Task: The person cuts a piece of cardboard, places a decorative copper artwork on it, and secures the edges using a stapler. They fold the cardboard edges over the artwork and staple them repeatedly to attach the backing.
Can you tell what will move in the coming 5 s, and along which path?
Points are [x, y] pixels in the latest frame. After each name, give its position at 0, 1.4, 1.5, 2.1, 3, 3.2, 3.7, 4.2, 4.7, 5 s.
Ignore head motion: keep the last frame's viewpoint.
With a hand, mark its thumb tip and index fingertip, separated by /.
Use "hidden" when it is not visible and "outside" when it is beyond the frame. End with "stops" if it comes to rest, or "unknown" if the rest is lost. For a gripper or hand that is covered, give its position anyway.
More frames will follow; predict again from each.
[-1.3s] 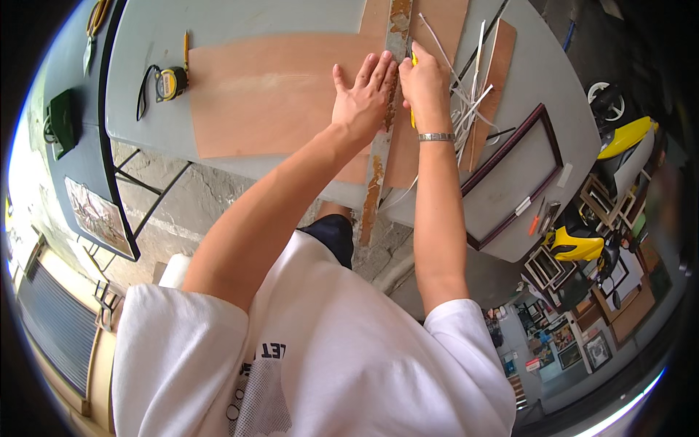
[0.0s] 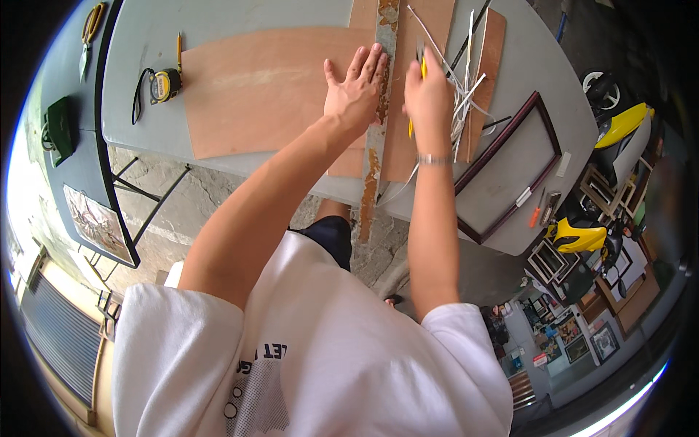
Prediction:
yellow utility knife: [418, 90] [416, 175] [421, 158] [405, 86] [389, 201] [423, 182] [427, 136] hidden hidden hidden
long rusty metal ruler: [381, 101] [381, 101] [381, 101] [381, 101] [381, 96] [418, 88] [425, 64] [434, 18] stops
brown backing board: [280, 94] [280, 94] [280, 94] [280, 94] [280, 94] [287, 91] [292, 103] [312, 110] [284, 138] [271, 146]
left hand: [372, 117]/[384, 56] [372, 118]/[383, 56] [372, 118]/[383, 56] [373, 117]/[385, 56] [348, 74]/[346, 31] [313, 59]/[302, 25] [309, 34]/[287, 37] [347, 52]/[318, 45] [375, 196]/[353, 162] [203, 303]/[187, 293]
right hand: [412, 70]/[421, 57] [409, 152]/[418, 131] [417, 137]/[426, 117] [399, 61]/[404, 45] [371, 196]/[392, 193] [406, 173]/[422, 175] [420, 130]/[436, 126] [437, 139]/[413, 114] [420, 212]/[421, 179] [374, 244]/[378, 213]

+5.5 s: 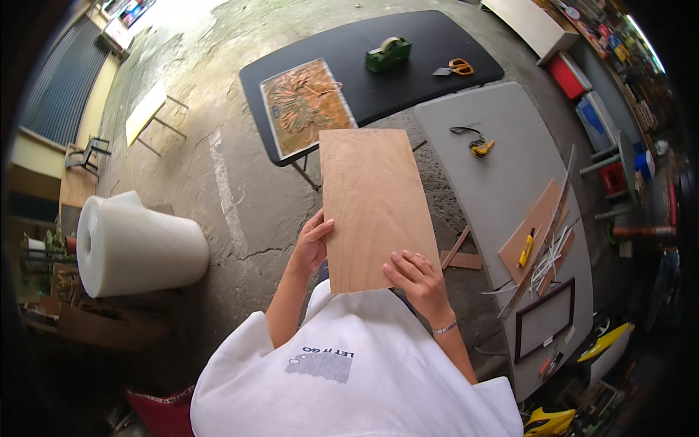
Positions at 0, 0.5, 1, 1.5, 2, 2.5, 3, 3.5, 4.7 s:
brown backing board: [374, 208] [268, 168] [235, 185] [222, 180] [229, 162] [243, 150] [278, 151] [270, 128] [304, 147]
copper relief artwork: [306, 106] [306, 106] [306, 106] [306, 106] [303, 105] [292, 98] [286, 93] [295, 100] [304, 130]
left hand: [334, 221]/[341, 203] [231, 202]/[236, 189] [199, 201]/[204, 195] [195, 184]/[199, 181] [201, 164]/[205, 160] [210, 153]/[215, 150] [261, 151]/[264, 149] [252, 107]/[250, 108] [251, 106]/[249, 108]
right hand: [399, 277]/[387, 265] [306, 214]/[308, 196] [318, 153]/[321, 155] [337, 149]/[340, 157] [331, 144]/[335, 150] [320, 136]/[326, 134] [323, 130]/[333, 125] [321, 150]/[328, 147] [335, 181]/[335, 182]

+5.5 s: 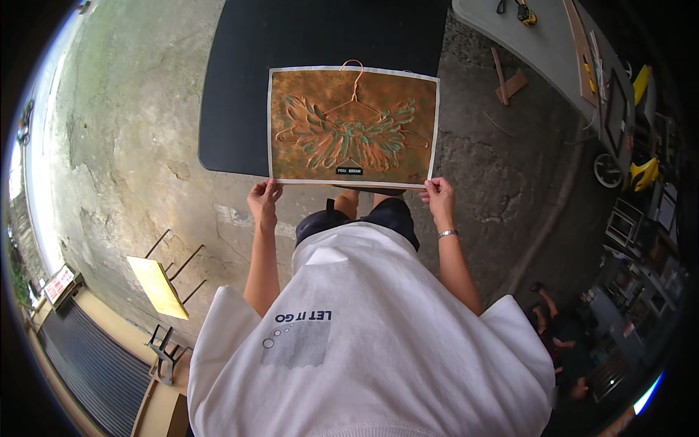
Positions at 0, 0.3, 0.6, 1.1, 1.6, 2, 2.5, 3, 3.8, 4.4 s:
copper relief artwork: [353, 125] [352, 125] [352, 125] [354, 125] [352, 125] [353, 125] [350, 125] [355, 126] [392, 122] [343, 104]
left hand: [271, 178]/[272, 180] [271, 177]/[272, 180] [270, 177]/[272, 180] [273, 180]/[274, 180] [273, 181]/[275, 180] [281, 181]/[281, 182] [283, 182]/[284, 184] [276, 182]/[273, 177] [307, 200]/[302, 193] [339, 196]/[343, 188]
right hand: [426, 180]/[427, 184] [427, 183]/[427, 186] [426, 183]/[426, 185] [426, 184]/[428, 184] [427, 184]/[430, 184] [427, 184]/[428, 183] [429, 184]/[432, 183] [420, 179]/[419, 175] [455, 149]/[449, 140] [433, 79]/[428, 79]

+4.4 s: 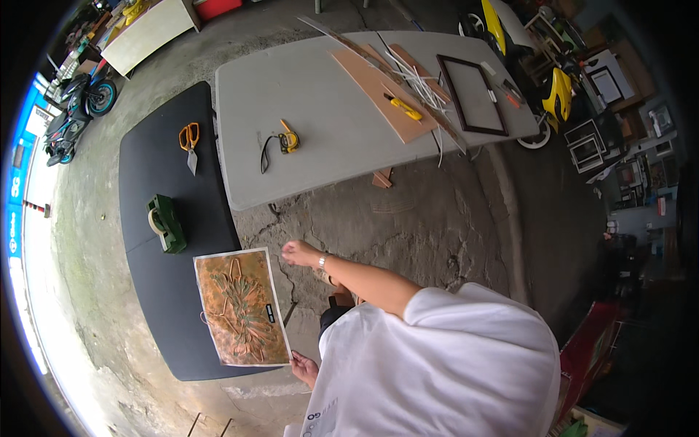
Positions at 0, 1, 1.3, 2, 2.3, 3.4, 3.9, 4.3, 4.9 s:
copper relief artwork: [241, 308] [268, 289] [268, 289] [268, 289] [268, 289] [260, 304] [264, 298] stops
metal staple gun: [513, 92] [513, 92] [509, 98] [445, 77] [364, 130] [352, 143] stops
left hand: [286, 362]/[288, 355] [334, 251]/[333, 252] [462, 80]/[457, 78] [520, 61]/[524, 61] [390, 241]/[383, 232] [317, 340]/[320, 341] stops
right hand: [282, 255]/[283, 254] [504, 102]/[507, 102] [508, 106]/[510, 100] [452, 88]/[453, 82] [374, 134]/[371, 124] [283, 206]/[284, 208] [284, 209]/[286, 210] [283, 209]/[284, 211] [275, 209]/[277, 209]

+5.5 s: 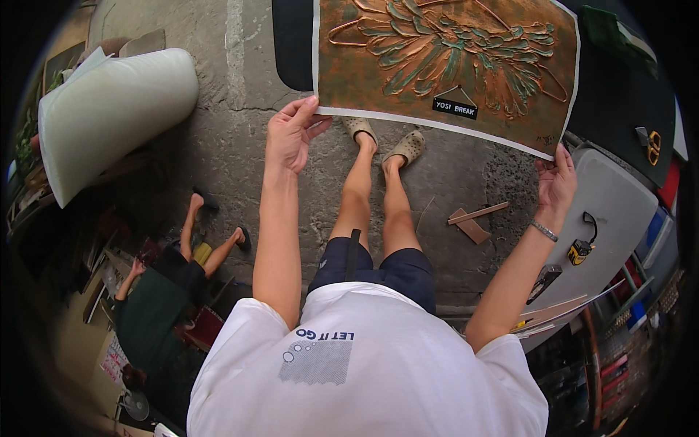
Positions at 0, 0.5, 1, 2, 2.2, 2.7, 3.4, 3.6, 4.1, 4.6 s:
left hand: [311, 98]/[316, 100] [310, 96]/[315, 97] [309, 95]/[301, 90] [432, 119]/[449, 107] [433, 118]/[448, 106] [432, 121]/[452, 108] [431, 110]/[453, 102] [431, 110]/[455, 101] [441, 111]/[458, 101] [433, 105]/[459, 101]
right hand: [562, 148]/[557, 144] [561, 146]/[556, 141] [531, 159]/[524, 150] [447, 125]/[444, 120] [446, 123]/[445, 117] [452, 124]/[454, 111] [538, 261]/[547, 263] [524, 288]/[542, 286] [543, 289]/[536, 292] [550, 283]/[540, 285]

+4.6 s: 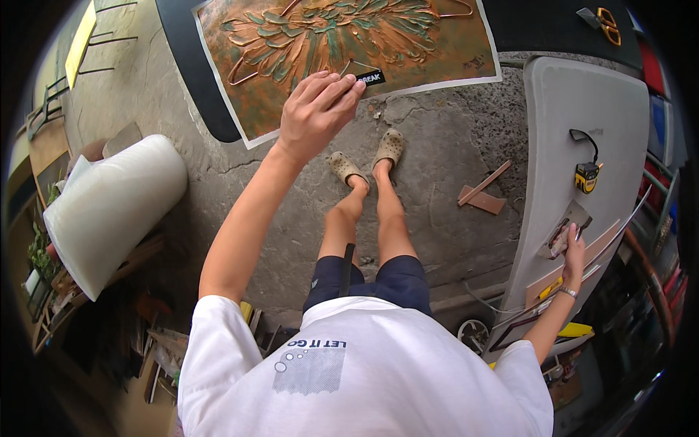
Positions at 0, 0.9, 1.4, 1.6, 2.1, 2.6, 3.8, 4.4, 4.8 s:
copper relief artwork: [343, 44] [333, 49] [336, 46] [334, 44] [335, 46] [333, 50] [334, 61] [312, 82] [319, 86]
metal staple gun: [566, 232] [378, 120] [373, 125] [371, 125] [371, 125] [371, 122] [568, 220] [578, 191] [517, 234]
left hand: [349, 100]/[365, 83] [350, 92]/[362, 79] [348, 90]/[360, 81] [347, 88]/[363, 79] [348, 87]/[362, 78] [349, 87]/[362, 79] [337, 86]/[343, 92] [300, 158]/[305, 128] [318, 119]/[317, 94]
right hand: [573, 222]/[565, 229] [361, 134]/[371, 116] [362, 120]/[370, 116] [359, 115]/[371, 114] [358, 113]/[371, 113] [358, 110]/[372, 111] [565, 206]/[576, 216] [579, 179]/[587, 199] [504, 169]/[487, 131]

